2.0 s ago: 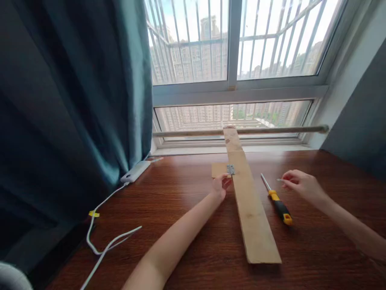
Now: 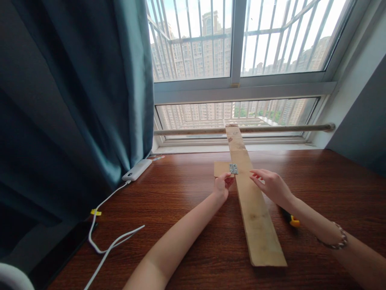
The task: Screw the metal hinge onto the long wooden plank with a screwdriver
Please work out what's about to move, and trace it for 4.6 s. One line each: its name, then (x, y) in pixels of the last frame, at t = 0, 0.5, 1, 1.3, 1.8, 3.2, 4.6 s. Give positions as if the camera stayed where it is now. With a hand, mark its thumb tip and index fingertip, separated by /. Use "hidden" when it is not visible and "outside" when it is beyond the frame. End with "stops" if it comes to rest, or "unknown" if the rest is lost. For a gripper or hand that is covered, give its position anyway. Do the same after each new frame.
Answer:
yellow and black screwdriver: (283, 209) (281, 200) (290, 149) (266, 146) (267, 149) (266, 155) (268, 157)
right hand: (253, 179)/(250, 175) (293, 212)/(277, 211) (297, 146)/(300, 141) (267, 137)/(274, 135) (269, 141)/(276, 139) (256, 160)/(267, 150) (251, 161)/(266, 151)

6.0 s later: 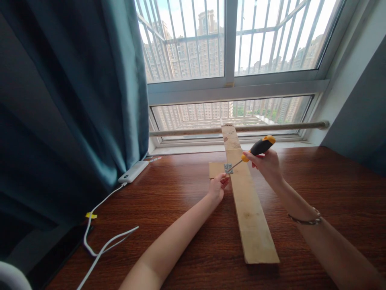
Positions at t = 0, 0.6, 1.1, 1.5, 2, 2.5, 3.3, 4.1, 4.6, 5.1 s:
yellow and black screwdriver: (249, 155) (248, 155) (247, 154) (250, 155) (268, 145) (288, 185) (286, 181) (291, 187) stops
small wooden block: (217, 168) (217, 168) (217, 168) (217, 168) (217, 168) (217, 168) (217, 169) (218, 168) (223, 166) (237, 163)
right hand: (244, 153)/(249, 154) (241, 156)/(248, 155) (244, 158)/(245, 151) (244, 153)/(253, 151) (267, 140)/(266, 143) (275, 177)/(277, 170) (277, 174)/(285, 169) (207, 199)/(207, 179) (220, 194)/(217, 177) (228, 192)/(232, 172)

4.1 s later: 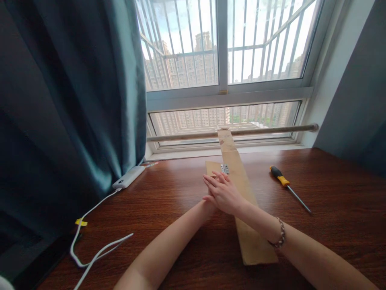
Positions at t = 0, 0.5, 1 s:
small wooden block: (213, 168) (218, 165) (232, 161)
right hand: (203, 198)/(203, 179) (216, 193)/(212, 176) (224, 191)/(228, 170)

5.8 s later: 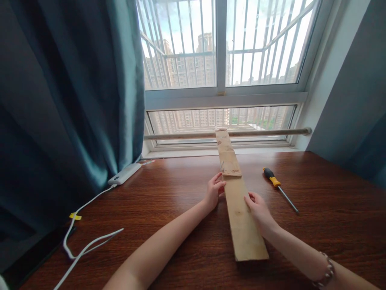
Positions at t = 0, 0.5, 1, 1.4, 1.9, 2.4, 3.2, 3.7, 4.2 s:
long wooden plank: (237, 193) (283, 177) (307, 175) stops
small wooden block: (231, 168) (274, 156) (298, 156) (297, 159) stops
left hand: (226, 182)/(224, 172) (272, 170)/(270, 162) (297, 165)/(296, 163) (297, 169)/(295, 168) (339, 218)/(322, 187) (346, 241)/(330, 218) (338, 236)/(328, 223) (308, 236)/(302, 235) (218, 208)/(216, 212)
right hand: (243, 194)/(242, 195) (293, 184)/(287, 181) (318, 181)/(311, 179) (317, 183)/(311, 180) (318, 184)/(313, 181) (290, 172)/(299, 163) (295, 176)/(313, 166) (279, 186)/(275, 179) (287, 198)/(276, 192)

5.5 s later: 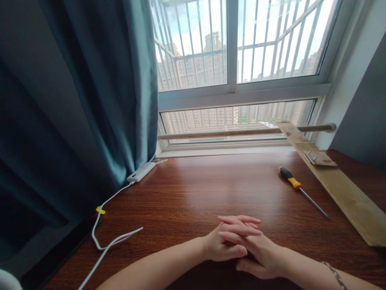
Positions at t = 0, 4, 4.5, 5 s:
left hand: (247, 260)/(261, 235) (223, 194)/(242, 211) (223, 195)/(241, 212) (234, 205)/(234, 205)

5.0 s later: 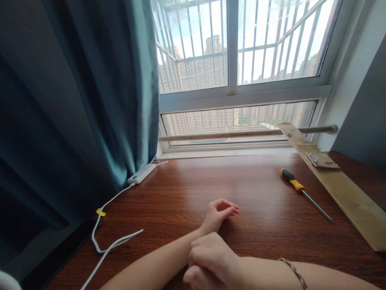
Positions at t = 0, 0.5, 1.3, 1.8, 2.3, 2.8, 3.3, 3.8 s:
left hand: (235, 208)/(235, 208) (236, 218)/(228, 191) (248, 242)/(253, 226) stops

